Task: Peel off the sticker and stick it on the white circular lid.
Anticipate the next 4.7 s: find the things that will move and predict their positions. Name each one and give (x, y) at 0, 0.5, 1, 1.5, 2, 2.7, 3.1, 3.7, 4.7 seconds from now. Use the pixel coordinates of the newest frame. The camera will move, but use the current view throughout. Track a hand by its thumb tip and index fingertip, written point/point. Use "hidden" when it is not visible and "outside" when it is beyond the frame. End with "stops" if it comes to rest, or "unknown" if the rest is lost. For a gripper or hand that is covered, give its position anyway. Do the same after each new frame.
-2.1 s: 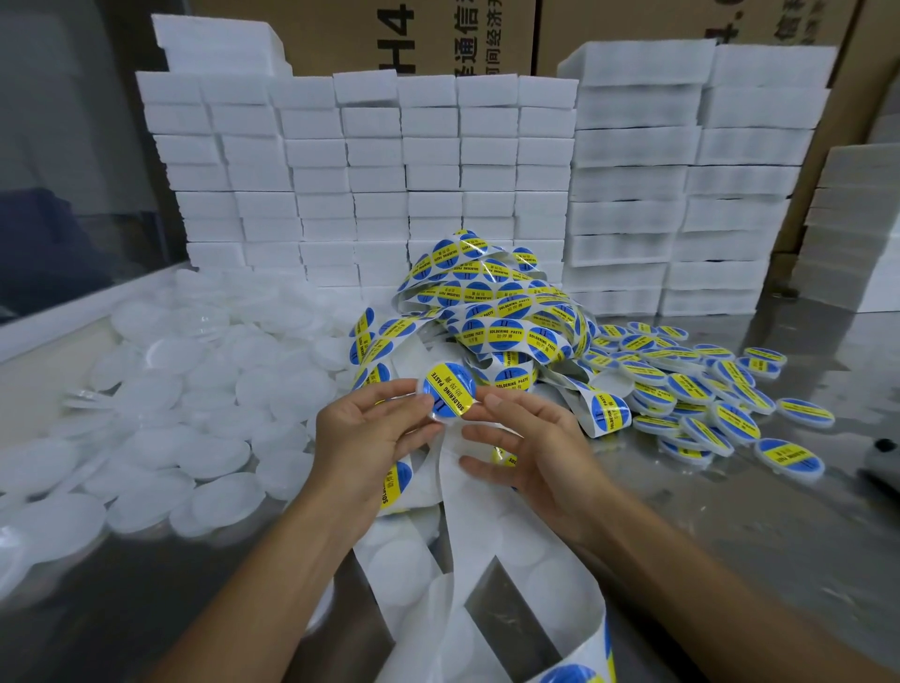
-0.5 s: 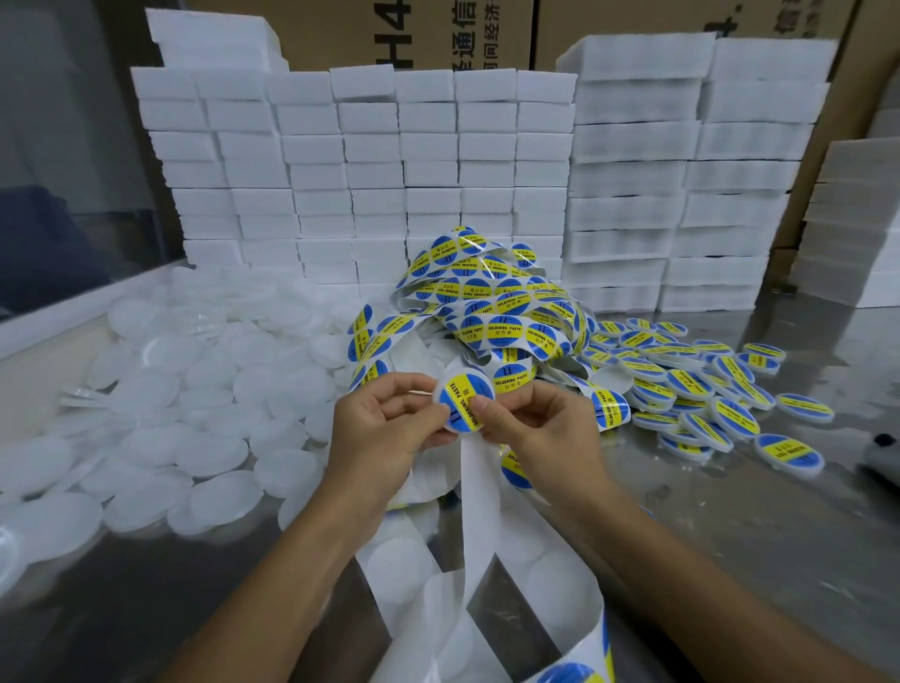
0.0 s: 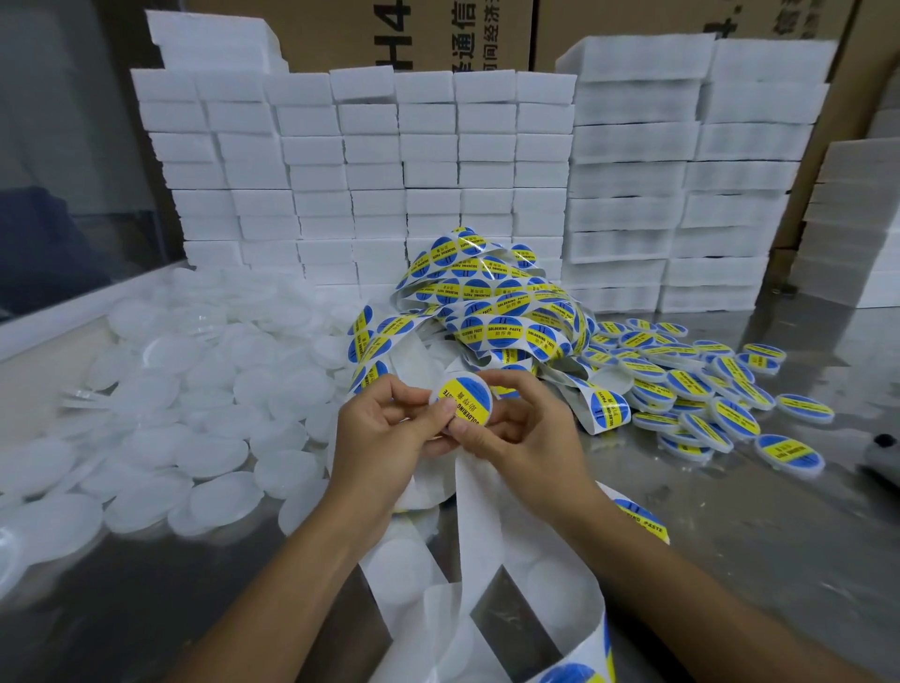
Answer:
white circular lid: (461, 401) (454, 405) (450, 404) (465, 422) (455, 410) (506, 377) hidden hidden (642, 385)
round blue and yellow sticker: (463, 401) (454, 405) (450, 404) (465, 422) (455, 410) (506, 377) hidden hidden (642, 384)
long sticker backing strip: (478, 510) (478, 510) (478, 510) (478, 510) (478, 510) (491, 484) (481, 469) (438, 460) (446, 460)
left hand: (452, 404)/(430, 407) (455, 415)/(436, 391) (441, 423)/(445, 373) (454, 392)/(461, 392) (449, 426)/(451, 384) (499, 461)/(462, 401) (477, 463)/(463, 431) (453, 433)/(448, 392) (456, 433)/(454, 390)
right hand: (451, 423)/(472, 381) (461, 417)/(466, 371) (474, 419)/(459, 369) (475, 397)/(472, 395) (476, 426)/(464, 375) (522, 395)/(521, 379) (638, 364)/(660, 342) (631, 367)/(631, 356) (482, 409)/(477, 413)

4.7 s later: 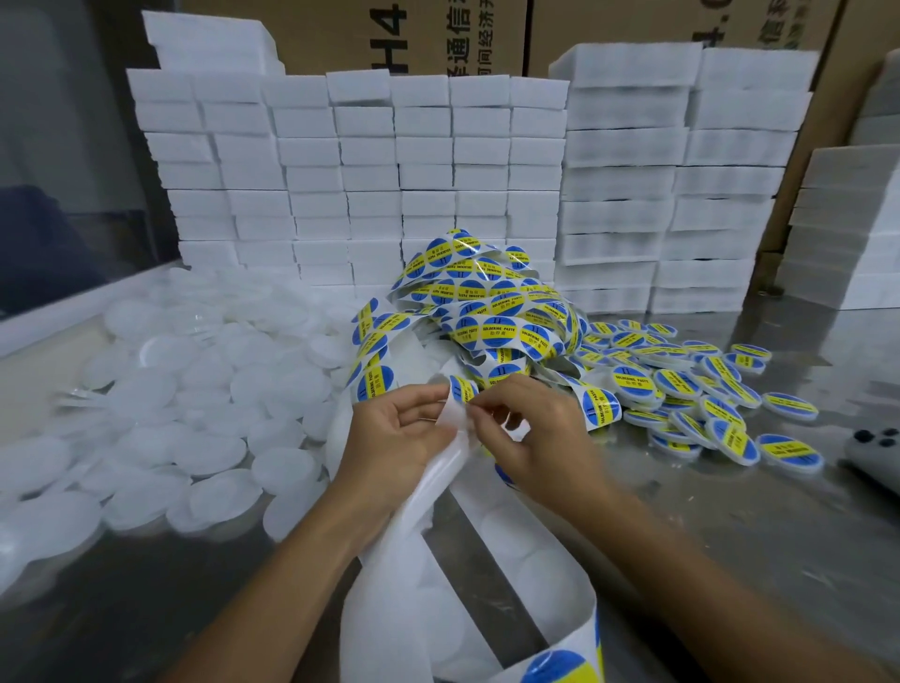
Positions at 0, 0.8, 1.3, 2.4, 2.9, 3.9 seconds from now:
long sticker backing strip: (444, 453) (455, 455) (470, 483) stops
round blue and yellow sticker: (463, 390) (465, 386) (456, 407) (486, 370) (485, 358) (448, 389)
white circular lid: hidden hidden hidden (454, 410) (439, 392) (445, 390)
left hand: (452, 430)/(450, 387) (440, 395)/(440, 391) (310, 453)/(295, 431) (483, 415)/(453, 365) (424, 402)/(414, 390) (431, 397)/(420, 387)
right hand: (477, 407)/(473, 410) (480, 408)/(479, 397) (475, 415)/(464, 405) (473, 415)/(486, 373) (508, 372)/(490, 371) (484, 395)/(461, 392)

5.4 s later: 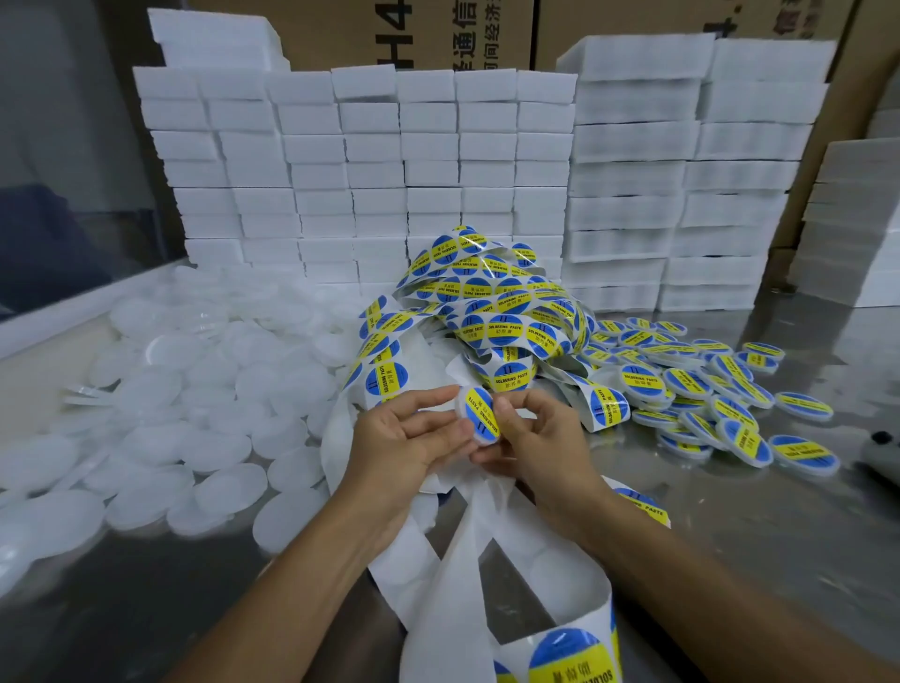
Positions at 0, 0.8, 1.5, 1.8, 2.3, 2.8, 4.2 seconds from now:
long sticker backing strip: (485, 500) (485, 500) (481, 480) (471, 478) (453, 447) (474, 444) (470, 457)
round blue and yellow sticker: (480, 415) (486, 432) (575, 360) (597, 372) (638, 393) stops
white circular lid: (477, 415) (486, 432) (575, 361) (597, 373) (638, 395) stops
round blue and yellow sticker: hidden hidden (457, 397) (457, 397) (459, 396) hidden (505, 362)
left hand: (468, 426)/(460, 390) (457, 421)/(475, 401) (496, 467)/(490, 438) (509, 486)/(489, 441) (468, 441)/(453, 417) (464, 397)/(472, 401) (465, 443)/(448, 430)
right hand: (491, 396)/(481, 404) (470, 393)/(493, 434) (586, 356)/(580, 369) (638, 373)/(638, 369) (473, 409)/(477, 411) (482, 415)/(479, 393) (527, 370)/(519, 375)

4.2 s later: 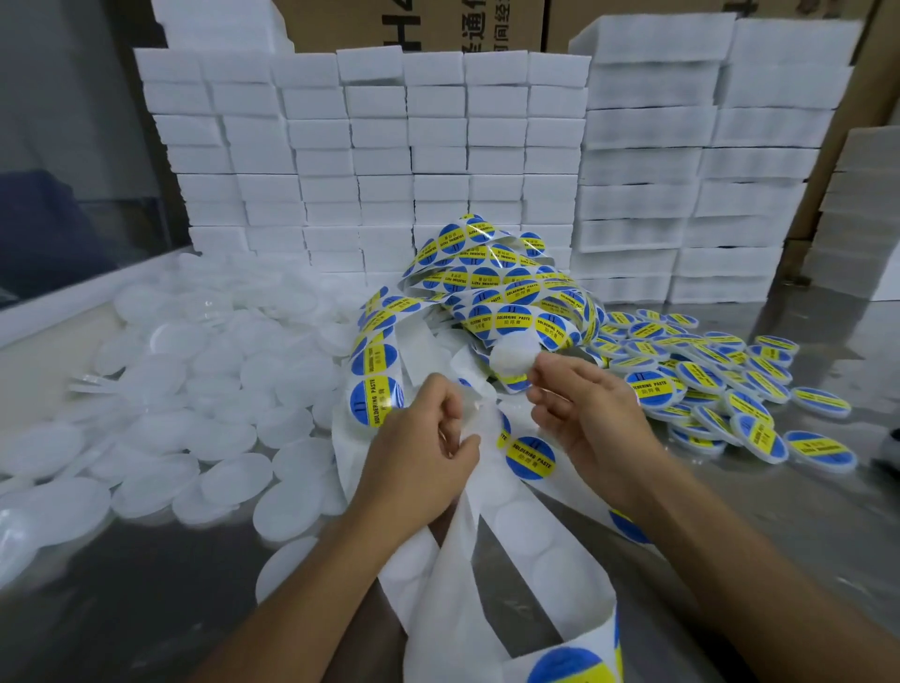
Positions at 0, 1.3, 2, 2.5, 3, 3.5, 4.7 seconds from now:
long sticker backing strip: (481, 451) (496, 468) stops
round blue and yellow sticker: (515, 353) (485, 398) (507, 368) (505, 374) (489, 374) (474, 383) (485, 377)
white circular lid: hidden hidden (488, 363) (462, 378) (458, 378) (473, 383) (482, 378)
left hand: (472, 436)/(456, 422) (301, 419)/(304, 433) (453, 366)/(462, 376) (451, 396)/(455, 370) (446, 392)/(444, 381) (455, 393)/(455, 382) (493, 401)/(478, 403)
right hand: (537, 362)/(529, 367) (502, 401)/(494, 392) (489, 403)/(492, 357) (503, 387)/(509, 374) (503, 378)/(499, 372) (494, 389)/(492, 381) (492, 390)/(489, 372)

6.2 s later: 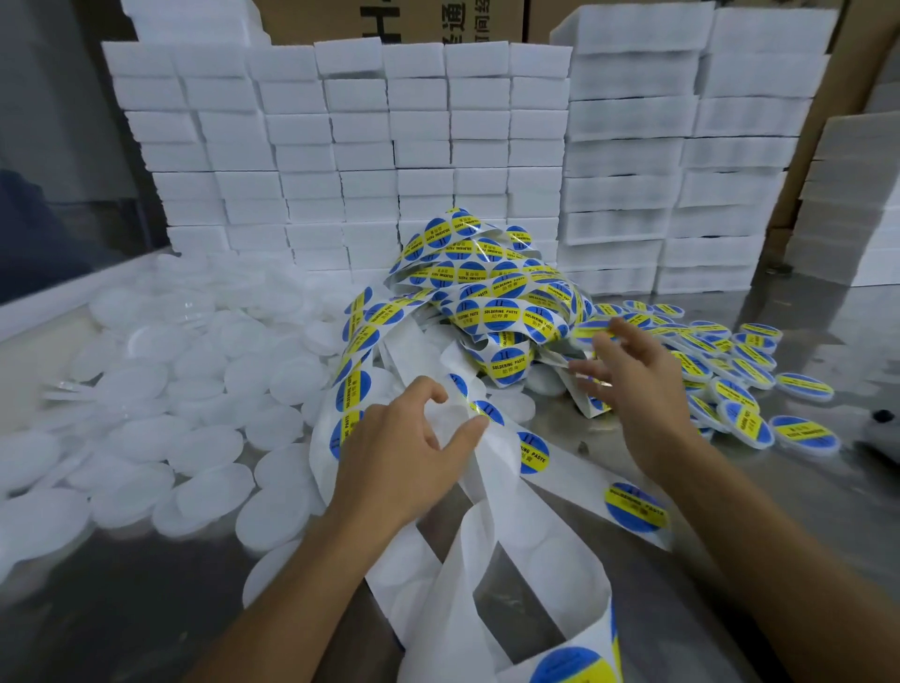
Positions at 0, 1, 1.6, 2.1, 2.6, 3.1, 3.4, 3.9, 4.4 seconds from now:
long sticker backing strip: (485, 458) (474, 434) (463, 446) (479, 451) (491, 475) (507, 492) stops
round blue and yellow sticker: (591, 332) (688, 361) stops
white circular lid: (591, 335) (688, 364) stops
round blue and yellow sticker: (458, 384) (466, 371) (461, 384) (542, 343) (480, 355) (467, 378) (467, 381) (480, 376) (495, 354)
white circular lid: hidden hidden hidden hidden hidden hidden hidden (372, 370) (471, 392)
left hand: (489, 414)/(452, 404) (460, 385)/(452, 366) (466, 403)/(472, 397) (464, 426)/(468, 387) (430, 387)/(443, 359) (324, 421)/(308, 405) (318, 431)/(320, 435) (332, 360)/(362, 329) (461, 394)/(472, 360)
right hand: (592, 335)/(601, 317) (500, 409)/(484, 397) (483, 401)/(479, 394) (554, 357)/(551, 363) (496, 380)/(490, 376) (485, 390)/(479, 388) (485, 391)/(478, 389) (490, 390)/(490, 380) (479, 391)/(501, 357)

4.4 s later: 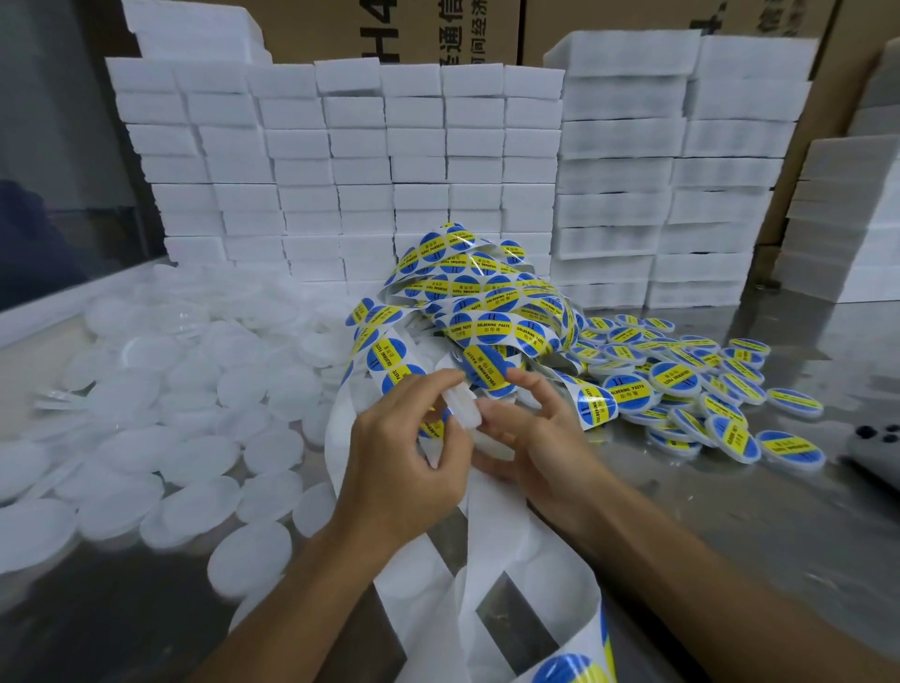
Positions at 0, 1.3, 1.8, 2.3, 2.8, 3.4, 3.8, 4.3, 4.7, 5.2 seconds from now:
long sticker backing strip: (492, 510) (492, 510) (492, 510) (492, 510) (492, 510) (492, 510) (492, 510) (506, 478) stops
round blue and yellow sticker: (487, 368) (453, 386) (450, 389) (473, 407) (471, 420) (461, 412) (473, 419) (593, 358) (610, 369) hidden
white circular lid: (461, 406) (450, 389) (449, 391) (469, 407) (468, 420) (461, 414) (473, 421) (593, 359) (610, 372) hidden
left hand: (451, 407)/(463, 374) (435, 396)/(424, 388) (434, 397)/(423, 391) (460, 421)/(455, 405) (476, 418)/(466, 429) (432, 399)/(439, 403) (450, 398)/(466, 405) (494, 454)/(468, 439) (426, 416)/(412, 434) (344, 397)/(329, 431)
right hand: (470, 404)/(492, 371) (484, 392)/(470, 389) (480, 394)/(465, 393) (476, 395)/(471, 412) (467, 397)/(464, 412) (462, 416)/(469, 395) (444, 431)/(458, 395) (599, 361)/(614, 348) (623, 370)/(646, 356) (570, 353)/(579, 370)

